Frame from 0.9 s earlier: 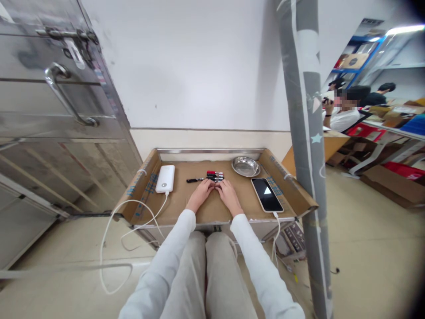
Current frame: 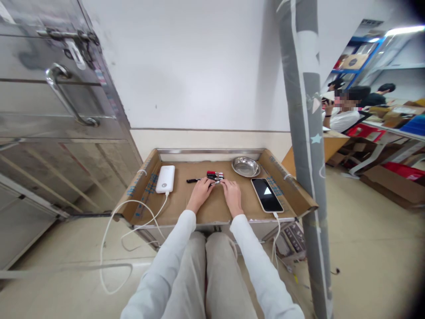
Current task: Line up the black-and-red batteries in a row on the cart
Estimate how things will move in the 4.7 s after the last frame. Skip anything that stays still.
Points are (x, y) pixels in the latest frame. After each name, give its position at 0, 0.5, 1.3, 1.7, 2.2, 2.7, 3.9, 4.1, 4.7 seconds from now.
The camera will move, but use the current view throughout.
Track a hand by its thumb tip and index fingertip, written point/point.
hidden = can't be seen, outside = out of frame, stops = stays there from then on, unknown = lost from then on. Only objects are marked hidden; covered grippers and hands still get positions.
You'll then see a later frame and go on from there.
black-capped marker: (214, 183) (198, 180) (195, 181) stops
left hand: (214, 185)/(214, 183) (199, 182)/(200, 181) (199, 184)/(199, 180) (206, 185)/(209, 181) (211, 186)/(212, 183) stops

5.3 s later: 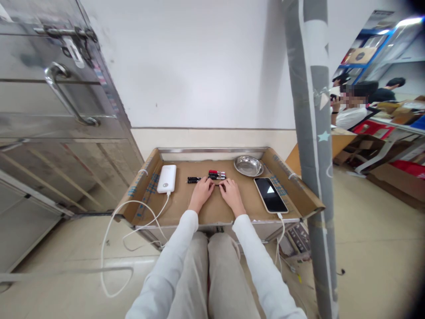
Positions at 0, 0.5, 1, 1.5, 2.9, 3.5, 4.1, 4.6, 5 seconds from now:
left hand: (213, 185)/(213, 185) (213, 185)/(213, 185) (213, 185)/(213, 185) (215, 186)/(216, 186) (218, 189)/(219, 184) (220, 190)/(218, 187) (216, 185)/(217, 183) stops
right hand: (222, 185)/(220, 185) (221, 185)/(219, 185) (221, 186)/(219, 186) (222, 185)/(218, 185) (228, 181)/(227, 180) (229, 181)/(228, 180) (226, 184)/(224, 184) (224, 184)/(222, 182) (223, 183)/(220, 182)

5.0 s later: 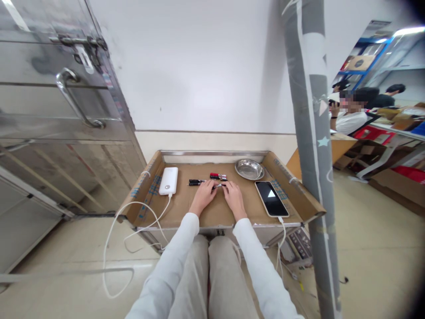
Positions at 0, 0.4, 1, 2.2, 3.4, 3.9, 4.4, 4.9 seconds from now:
black-capped marker: (218, 186) (218, 185) (217, 185) (217, 184) (201, 185) (196, 185) stops
left hand: (216, 188)/(219, 186) (215, 187)/(217, 186) (215, 188)/(216, 186) (214, 187)/(216, 184) (204, 186)/(204, 184) (209, 186)/(211, 183) (217, 182)/(216, 182) (219, 184)/(219, 184)

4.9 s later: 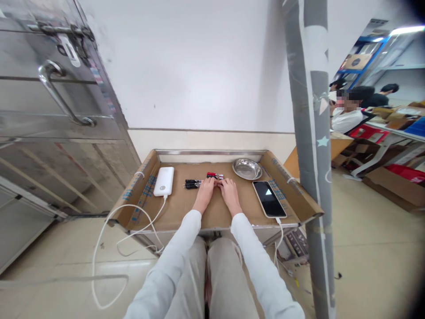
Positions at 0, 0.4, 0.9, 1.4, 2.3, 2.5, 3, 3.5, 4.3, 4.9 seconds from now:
red-capped marker: (215, 175) (215, 175) (215, 175) (215, 175) (215, 175) (215, 175) (215, 175) (215, 175) (221, 186) (211, 186)
black-capped marker: (216, 180) (218, 179) (215, 182) (212, 183) (194, 187) (192, 189) (192, 185) stops
left hand: (216, 184)/(216, 184) (216, 183)/(219, 176) (214, 187)/(214, 185) (211, 187)/(211, 184) (198, 192)/(200, 187) (202, 191)/(203, 186) (211, 186)/(210, 187) (214, 186)/(215, 187) (220, 190)/(221, 186) (211, 189)/(212, 186)
right hand: (220, 184)/(219, 184) (223, 182)/(222, 181) (225, 183)/(223, 182) (220, 187)/(216, 181) (213, 182)/(213, 182) (219, 182)/(216, 179) (221, 186)/(217, 185) (221, 187)/(215, 186) (232, 185)/(226, 183) (221, 194)/(222, 176)

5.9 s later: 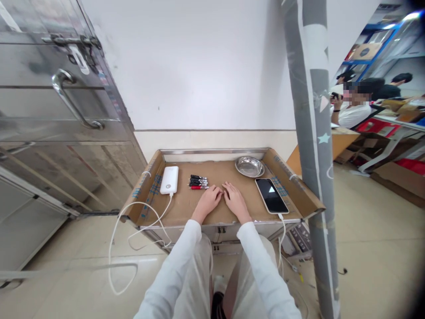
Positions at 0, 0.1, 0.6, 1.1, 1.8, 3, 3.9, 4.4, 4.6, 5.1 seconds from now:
red-capped marker: (199, 188) (199, 188) (198, 187) (212, 193) (218, 176) stops
black-capped marker: (198, 184) (198, 184) (198, 184) (198, 184) (198, 184) (198, 184) (209, 187) (224, 178) (219, 175) (222, 182)
left hand: (220, 193)/(222, 194) (221, 193)/(223, 194) (212, 190)/(214, 188) (207, 194)/(207, 192) (213, 172)/(212, 169) (215, 181)/(214, 180) (207, 191)/(207, 188) (224, 177)/(221, 172) (216, 173)/(214, 170) (218, 184)/(220, 181)
right hand: (226, 192)/(222, 186) (227, 193)/(222, 186) (230, 193)/(222, 186) (220, 184)/(216, 183) (229, 183)/(226, 182) (227, 182)/(226, 182) (222, 182)/(217, 181) (230, 180)/(226, 181) stops

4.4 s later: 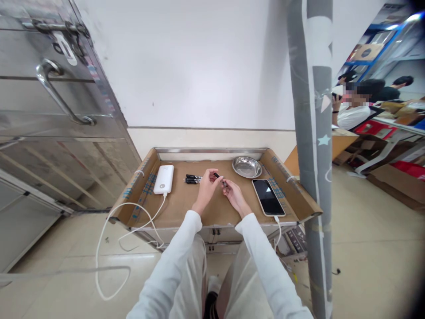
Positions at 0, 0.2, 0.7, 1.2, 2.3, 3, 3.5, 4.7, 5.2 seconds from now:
black-capped marker: (193, 182) (193, 182) (193, 182) (193, 182) (193, 182) (194, 182) (193, 184) (209, 182) (213, 185)
left hand: (220, 178)/(217, 172) (212, 174)/(210, 170) (214, 185)/(216, 181) (222, 193)/(224, 192) (211, 185)/(212, 183) (197, 185)/(198, 181) (199, 184)/(197, 183) (204, 182)/(205, 178) (210, 186)/(213, 185)
right hand: (227, 181)/(223, 182) (225, 183)/(222, 181) (227, 182)/(224, 180) (224, 182)/(218, 180) (222, 186)/(220, 186) (220, 189)/(215, 187) (217, 189)/(213, 180) (223, 185)/(219, 182) (218, 189)/(215, 184)

